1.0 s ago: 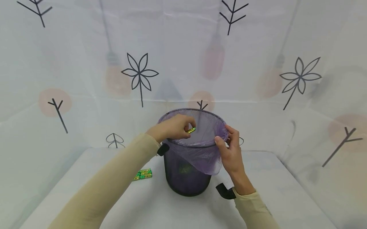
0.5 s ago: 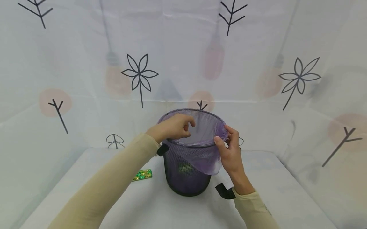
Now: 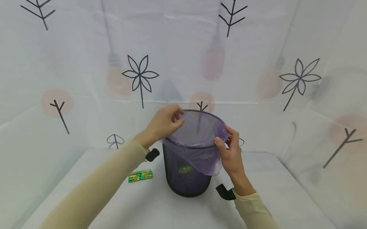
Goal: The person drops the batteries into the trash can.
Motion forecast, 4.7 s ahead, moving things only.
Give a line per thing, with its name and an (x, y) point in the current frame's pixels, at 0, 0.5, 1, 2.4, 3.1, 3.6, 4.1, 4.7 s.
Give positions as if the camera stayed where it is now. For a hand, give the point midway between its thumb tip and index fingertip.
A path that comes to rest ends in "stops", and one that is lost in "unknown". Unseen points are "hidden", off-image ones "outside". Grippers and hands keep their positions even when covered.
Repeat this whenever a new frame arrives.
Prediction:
left hand: (189, 118) (164, 126) (154, 149) (144, 182) (139, 190) stops

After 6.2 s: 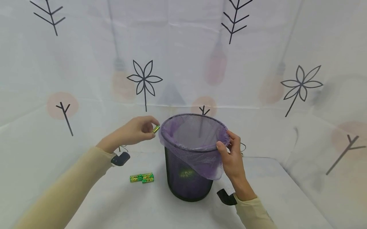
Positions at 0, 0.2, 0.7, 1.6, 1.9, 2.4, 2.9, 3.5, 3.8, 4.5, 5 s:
green and gold battery: (156, 129) (164, 123) (190, 121) (194, 132) (194, 133) (194, 133) hidden hidden hidden hidden hidden
left hand: (162, 132) (169, 126) (196, 123) (200, 133) (200, 135) (200, 135) (200, 134) (194, 127) (174, 126) (157, 159) (156, 178)

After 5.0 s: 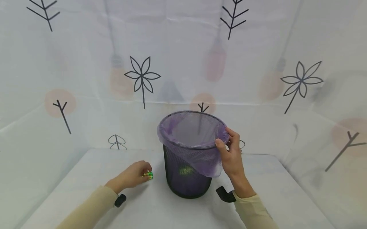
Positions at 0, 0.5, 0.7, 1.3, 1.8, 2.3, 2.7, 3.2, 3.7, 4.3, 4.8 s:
green and gold battery: (148, 177) (147, 178) (148, 179) (152, 182) (152, 182) (153, 183) (153, 183) (151, 180) (148, 167) (154, 138) (166, 122)
left hand: (155, 176) (155, 181) (155, 182) (158, 183) (160, 185) (160, 185) (160, 185) (158, 182) (155, 169) (161, 140) (173, 124)

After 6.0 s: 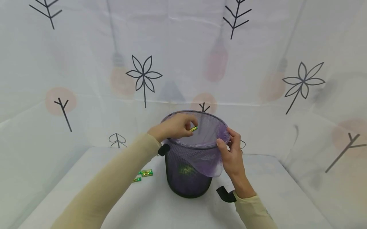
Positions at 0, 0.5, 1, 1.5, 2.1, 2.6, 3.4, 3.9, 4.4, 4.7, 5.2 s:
left hand: (200, 131) (200, 132) (200, 131) (199, 123) (170, 125) (154, 151) (146, 177) (144, 183) stops

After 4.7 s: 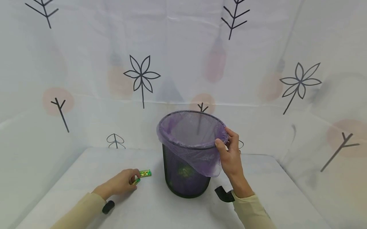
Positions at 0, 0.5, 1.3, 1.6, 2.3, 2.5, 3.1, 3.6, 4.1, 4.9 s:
green and gold battery: (136, 182) (136, 182) (139, 183) (139, 182) (142, 141) (148, 126) (185, 119) (192, 126) (191, 130) (190, 144)
left hand: (143, 184) (144, 184) (144, 186) (145, 185) (147, 144) (153, 129) (190, 122) (198, 128) (197, 132) (198, 132)

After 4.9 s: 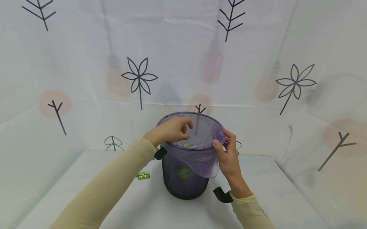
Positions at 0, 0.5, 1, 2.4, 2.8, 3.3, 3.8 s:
left hand: (196, 133) (195, 133) (194, 125) (154, 168) (154, 177) (153, 179) (152, 180)

